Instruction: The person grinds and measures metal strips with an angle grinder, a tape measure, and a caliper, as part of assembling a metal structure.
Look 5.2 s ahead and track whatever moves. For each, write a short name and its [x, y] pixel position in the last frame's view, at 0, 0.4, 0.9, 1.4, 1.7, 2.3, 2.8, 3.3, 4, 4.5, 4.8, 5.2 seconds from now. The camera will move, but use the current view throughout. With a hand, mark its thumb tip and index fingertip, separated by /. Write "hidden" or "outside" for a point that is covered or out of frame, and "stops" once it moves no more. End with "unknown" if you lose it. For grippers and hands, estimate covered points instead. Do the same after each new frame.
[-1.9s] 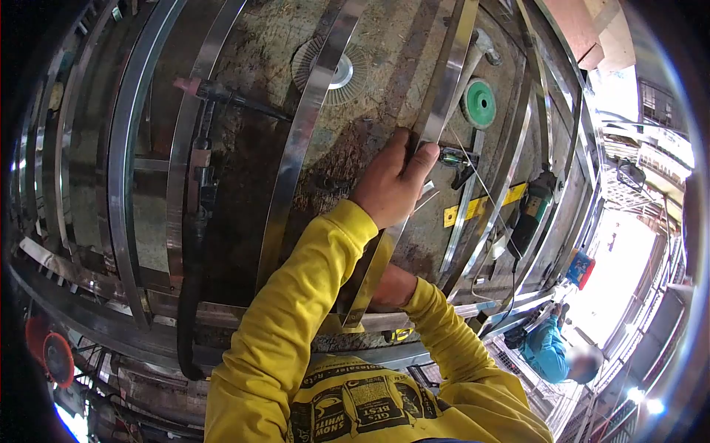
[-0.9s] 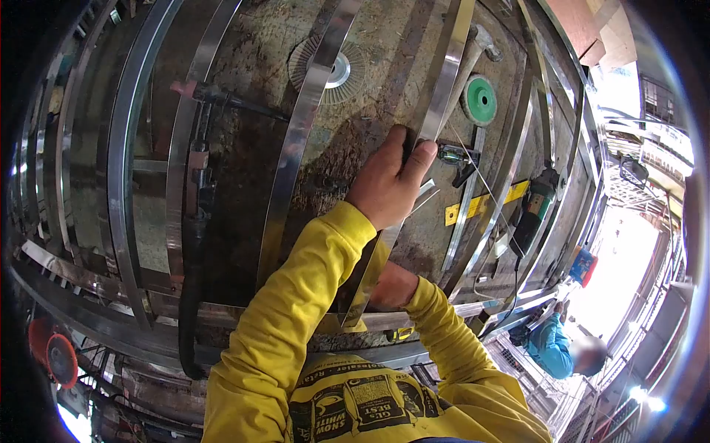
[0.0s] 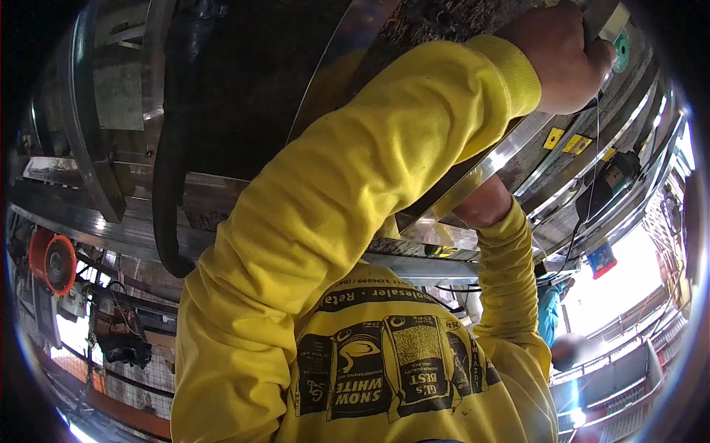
stainless steel square tube: [532, 124] [533, 124] [534, 122] [533, 123] [529, 123] [579, 410] [400, 373] [412, 232] [385, 224] [389, 206] stops
combination square: [581, 117] [581, 117] [581, 117] [581, 117] [581, 117] [581, 117] [581, 117] [581, 117] [581, 117] [581, 117] [552, 107] [551, 195]
left hand: [609, 46]/[580, 36] [614, 48]/[582, 38] [613, 47]/[580, 37] [615, 50]/[581, 40] [622, 52]/[584, 48] outside outside [449, 260]/[435, 255] [447, 278]/[475, 271] [510, 252]/[514, 217] [569, 86]/[602, 67] [620, 61]/[629, 49]
right hand: [419, 190]/[409, 152] [417, 193]/[405, 155] [434, 182]/[415, 154] [417, 189]/[405, 155] [450, 186]/[436, 170] [431, 364]/[422, 335] [462, 357]/[447, 358] [491, 278]/[467, 279] [473, 254]/[440, 243] [451, 283]/[426, 269] [444, 307]/[431, 300] [444, 323]/[430, 312]

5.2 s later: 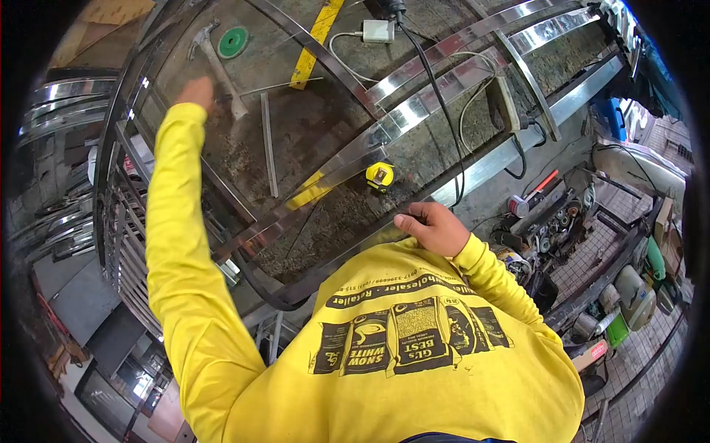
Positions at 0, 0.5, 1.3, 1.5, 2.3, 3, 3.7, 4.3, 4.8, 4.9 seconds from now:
combination square: [298, 99] [308, 193] [392, 188] [392, 187] [393, 187] [387, 181] [381, 184] [386, 186] stops
small white marking chalk: hidden hidden hidden hidden [421, 173] [390, 153] [378, 149] [377, 144] [391, 167] [411, 178]
left hand: [207, 106]/[205, 91] [229, 203]/[237, 190] [364, 190]/[380, 155] stops
right hand: [398, 221]/[409, 226] [389, 201]/[371, 223] [410, 227]/[418, 236] [412, 226]/[422, 236] [423, 178]/[422, 166] [392, 156]/[399, 152] [382, 153]/[391, 150] [380, 146]/[389, 142] [396, 167]/[404, 166] [412, 183]/[418, 180]

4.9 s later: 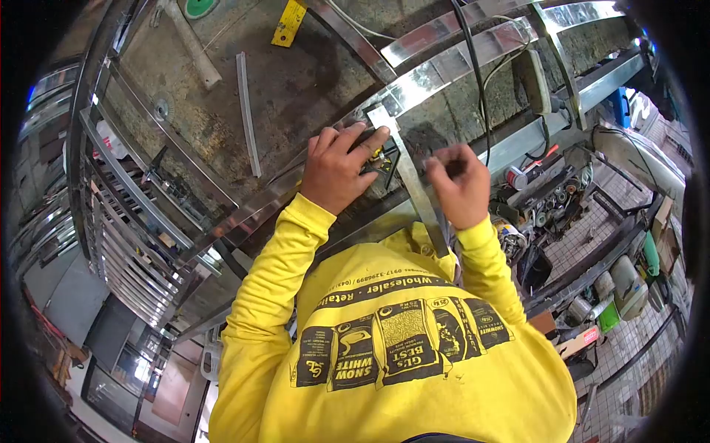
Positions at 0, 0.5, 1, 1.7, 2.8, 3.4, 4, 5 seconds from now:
combination square: [403, 166] [466, 176] [472, 182] [398, 160] [388, 144] [392, 144] [386, 129] [378, 129]
small white marking chalk: [427, 159] [469, 209] [476, 216] [400, 190] [396, 183] [401, 183] [393, 110] [380, 98]
left hand: [367, 171]/[388, 131] [405, 162]/[379, 115] [376, 133]/[358, 115] [365, 175]/[384, 122] [355, 165]/[376, 118] [356, 162]/[374, 121] [359, 142]/[376, 121] [359, 139]/[373, 124]
right hand: [429, 166]/[435, 162] [469, 212]/[469, 203] [477, 219]/[479, 212] [400, 196]/[403, 188] [399, 188]/[401, 177] [403, 185]/[406, 178] [393, 120]/[402, 106] [383, 111]/[391, 93]

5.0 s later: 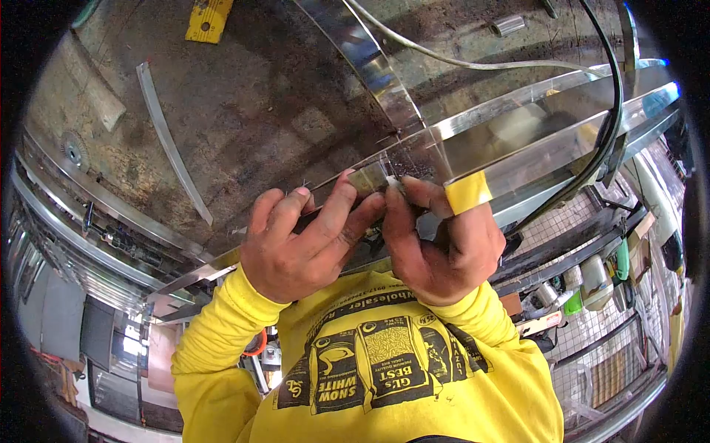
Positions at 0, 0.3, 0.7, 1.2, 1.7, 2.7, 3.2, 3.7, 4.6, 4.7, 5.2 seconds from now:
combination square: [379, 210] [378, 211] [380, 217] [398, 223] [490, 244] [396, 221] stops
small white marking chalk: [395, 184] [393, 181] [396, 185] [396, 266] [474, 278] [387, 265] [395, 270] [399, 269] [408, 200] [406, 193] [409, 202]
left hand: [350, 225]/[372, 203] [349, 226]/[369, 203] [347, 233]/[374, 201] [342, 240]/[385, 203] [408, 203]/[348, 179] [346, 245]/[391, 212] [345, 243]/[386, 211] [348, 241]/[386, 210] [349, 244]/[379, 211] stops
right hand: [396, 203]/[419, 191] [397, 199]/[417, 184] [393, 199]/[419, 195] [401, 268]/[406, 253] [473, 283]/[477, 274] [390, 270]/[393, 257] [395, 276]/[398, 263] [403, 271]/[405, 260] [408, 215]/[427, 209] [405, 208]/[424, 199] [414, 216]/[428, 207]

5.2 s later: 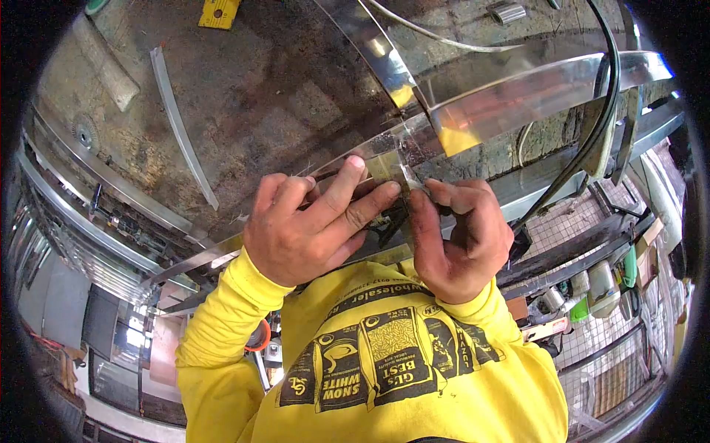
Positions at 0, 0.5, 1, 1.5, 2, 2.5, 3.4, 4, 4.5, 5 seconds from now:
stainless steel square tube: [238, 241] [238, 241] [238, 241] [251, 241] [241, 232] [257, 224] [237, 240] stops
combination square: [402, 205] [398, 203] [410, 225] [492, 238] [489, 242] [406, 228] [409, 202] [411, 207] [409, 204] [406, 203]
small white marking chalk: [413, 183] [413, 173] [421, 227] [495, 258] [493, 263] [415, 243] [419, 226] [448, 193] [428, 191] [421, 190]
left hand: [353, 229]/[379, 193] [350, 227]/[388, 189] [350, 227]/[395, 191] [414, 237]/[373, 177] [398, 180]/[357, 152] [325, 198]/[320, 151] [351, 227]/[392, 186] [351, 226]/[393, 187] [352, 227]/[396, 186] [349, 228]/[390, 186]
right hand: [419, 198]/[432, 187] [411, 184]/[429, 174] [431, 229]/[440, 220] [498, 264]/[500, 252] [498, 266]/[500, 255] [418, 245]/[420, 237] [420, 231]/[421, 221] [447, 200]/[457, 187] [423, 199]/[443, 192] [418, 200]/[440, 192]

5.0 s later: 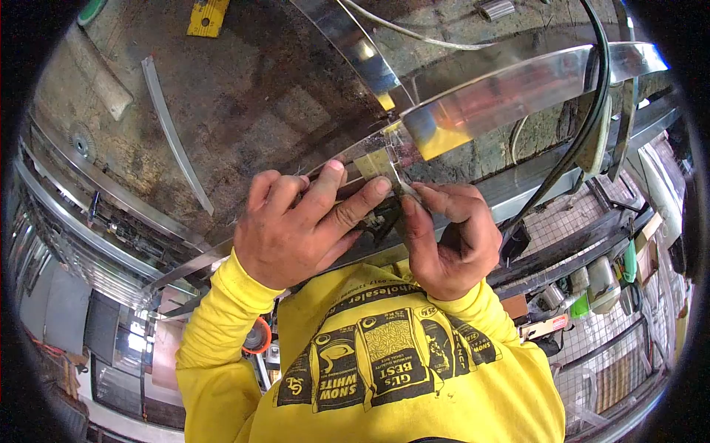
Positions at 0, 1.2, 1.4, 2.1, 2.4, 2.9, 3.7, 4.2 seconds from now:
stainless steel square tube: [231, 245] [231, 245] [231, 245] [231, 245] [228, 270] [210, 245] [262, 271] [221, 317]
combination square: [396, 205] [392, 206] [387, 205] [408, 240] [465, 251] [495, 275] [489, 278] [417, 379]
small white marking chalk: [409, 192] [406, 183] [400, 170] [434, 241] [442, 275] [477, 287] [471, 287] [415, 395]
left hand: [340, 231]/[379, 188] [346, 231]/[369, 188] [346, 230]/[384, 189] [348, 232]/[385, 186] [377, 242]/[339, 178] [372, 148]/[342, 124] [368, 202]/[348, 163] [332, 257]/[295, 234]
right hand: [407, 202]/[428, 194] [406, 200]/[424, 185] [400, 186]/[416, 171] [424, 235]/[435, 226] [440, 268]/[443, 258] [475, 278]/[475, 266] [471, 278]/[470, 267] [431, 346]/[436, 335]

